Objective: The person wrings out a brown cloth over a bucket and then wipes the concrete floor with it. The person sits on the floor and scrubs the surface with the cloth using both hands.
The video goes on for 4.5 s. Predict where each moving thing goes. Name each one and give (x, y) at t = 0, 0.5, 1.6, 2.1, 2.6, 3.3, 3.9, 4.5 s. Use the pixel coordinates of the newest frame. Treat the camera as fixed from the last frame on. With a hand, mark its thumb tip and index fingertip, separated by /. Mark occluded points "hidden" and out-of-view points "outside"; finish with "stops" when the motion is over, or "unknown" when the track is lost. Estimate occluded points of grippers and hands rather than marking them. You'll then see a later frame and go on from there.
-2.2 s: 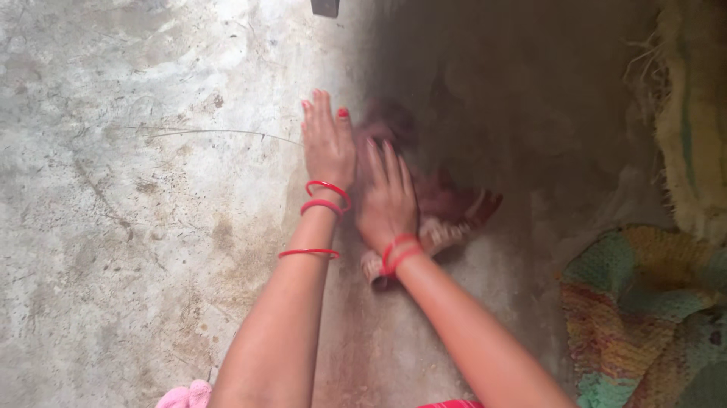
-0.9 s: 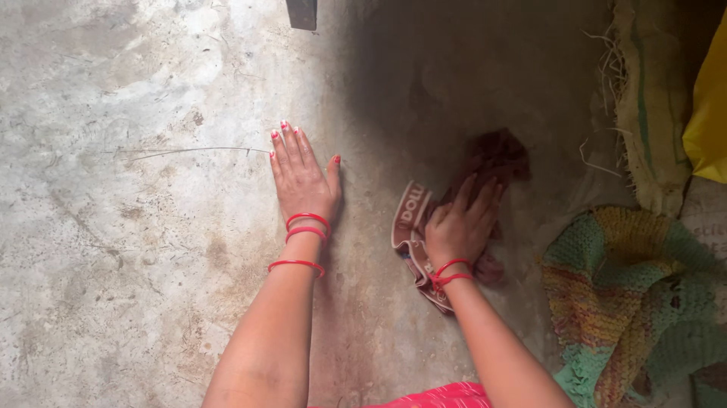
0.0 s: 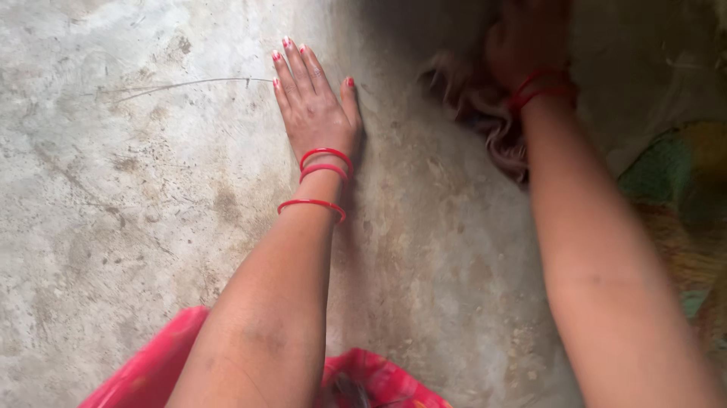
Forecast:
brown cloth: (494, 96) (558, 196) (369, 234) (412, 325) (298, 146) (155, 341) (318, 248) (478, 402)
left hand: (346, 81)/(299, 47) (349, 84)/(302, 51) (229, 297)/(244, 236) (198, 223)/(200, 166) (137, 154)/(123, 96) (55, 203)/(20, 140) (92, 346)/(76, 281) (72, 314)/(65, 257)
right hand: (508, 28)/(503, 10) (575, 184)/(621, 165) (386, 208)/(404, 170) (424, 308)/(459, 291) (282, 114)/(274, 71) (107, 355)/(81, 327) (306, 226)/(306, 190) (504, 384)/(550, 397)

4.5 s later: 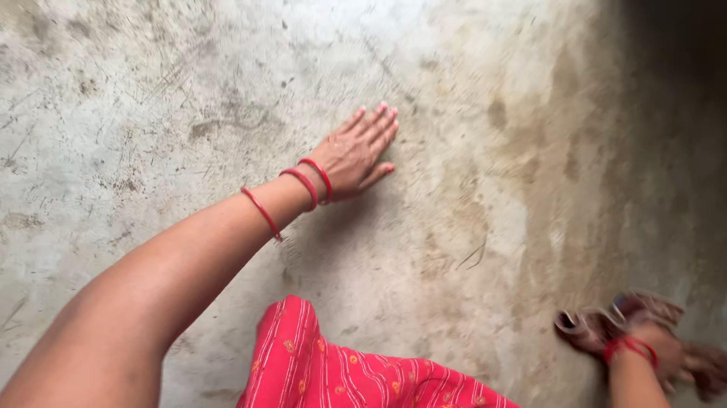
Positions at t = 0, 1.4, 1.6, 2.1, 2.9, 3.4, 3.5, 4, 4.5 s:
brown cloth: (636, 334) (442, 189) (498, 204) (515, 236) (515, 229) (380, 233) (381, 216) (586, 254) outside
left hand: (394, 165)/(395, 118) (319, 163)/(298, 113) (316, 151)/(296, 101) (444, 89)/(440, 42) (521, 116)/(516, 72) (427, 97)/(426, 32) (395, 93)/(399, 29) (466, 180)/(496, 136) (451, 188)/(480, 146)
right hand: (672, 313)/(721, 323) (445, 165)/(453, 117) (497, 179)/(527, 147) (525, 216)/(552, 184) (523, 214)/(550, 181) (336, 213)/(347, 172) (338, 211)/(358, 166) (600, 228)/(613, 203) (635, 400)/(659, 396)

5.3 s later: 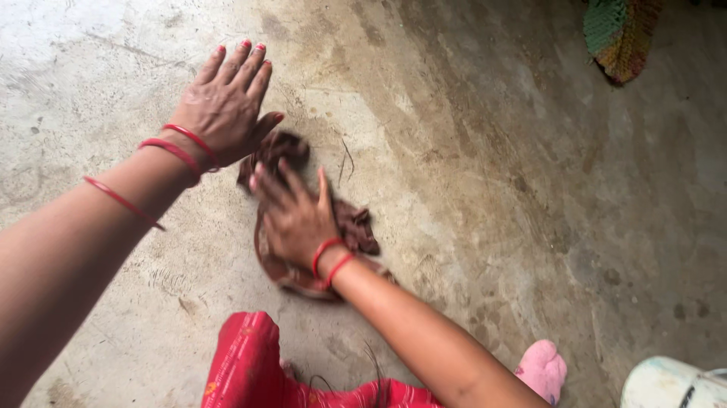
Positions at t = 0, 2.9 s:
brown cloth: (309, 221) (545, 137)
left hand: (283, 116)/(266, 57) (438, 77)/(418, 36)
right hand: (267, 218)/(254, 179) (562, 108)/(580, 95)

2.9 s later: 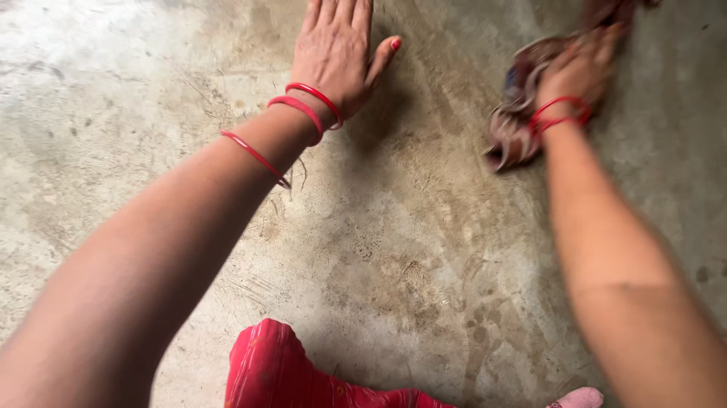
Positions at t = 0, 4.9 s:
brown cloth: (551, 85) (535, 211)
right hand: (573, 45)/(598, 23) (549, 184)/(563, 166)

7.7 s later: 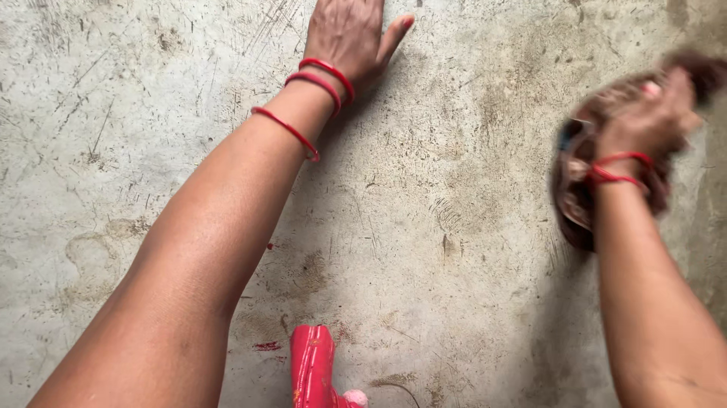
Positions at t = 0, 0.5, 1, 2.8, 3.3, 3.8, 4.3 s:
brown cloth: (619, 147) (346, 140) (235, 274) (202, 254) (445, 190) (631, 141) (454, 222)
right hand: (660, 89)/(668, 69) (310, 105)/(305, 96) (199, 301)/(144, 275) (154, 256)/(114, 235) unknown

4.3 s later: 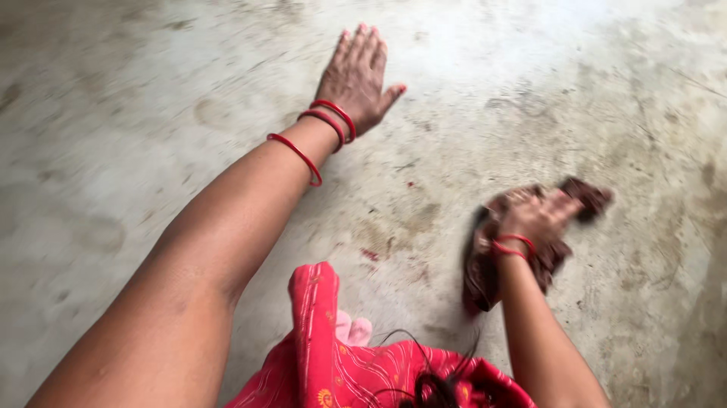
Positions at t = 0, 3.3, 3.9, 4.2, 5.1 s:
brown cloth: (525, 240) (520, 230) (438, 256) (509, 260) (724, 284)
left hand: (404, 81)/(380, 32) (489, 85)/(475, 46) (517, 166)/(515, 112) (525, 214)/(509, 168) (605, 284)/(603, 244)
right hand: (537, 198)/(561, 193) (536, 200)/(561, 184) (420, 222)/(423, 200) (501, 238)/(518, 214) outside

